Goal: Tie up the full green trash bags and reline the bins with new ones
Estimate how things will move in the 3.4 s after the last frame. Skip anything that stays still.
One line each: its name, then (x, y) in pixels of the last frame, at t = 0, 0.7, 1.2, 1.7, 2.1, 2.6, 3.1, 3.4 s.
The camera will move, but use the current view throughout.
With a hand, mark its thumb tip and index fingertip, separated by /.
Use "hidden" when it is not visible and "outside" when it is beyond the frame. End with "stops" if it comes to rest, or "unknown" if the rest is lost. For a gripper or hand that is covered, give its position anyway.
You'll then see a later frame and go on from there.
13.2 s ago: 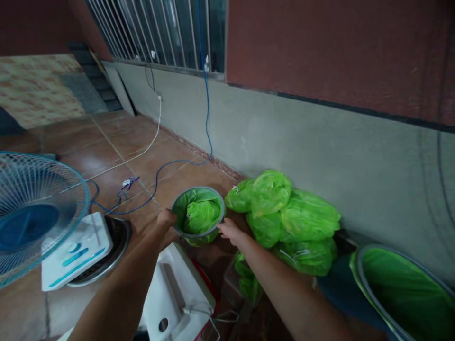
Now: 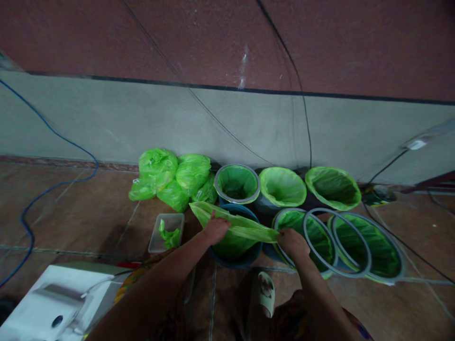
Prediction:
full green drawstring trash bag: (236, 233) (234, 229) (233, 231) (235, 230) (225, 234) (220, 238) (232, 235) (236, 236)
left hand: (226, 231)/(228, 231) (226, 246)/(228, 246) unknown
right hand: (280, 236)/(278, 238) (250, 223)/(247, 217) (235, 222)/(231, 221) (241, 215)/(240, 215) (247, 205)/(247, 203) (217, 219)/(217, 222) (239, 201)/(239, 214) (256, 191)/(253, 197)

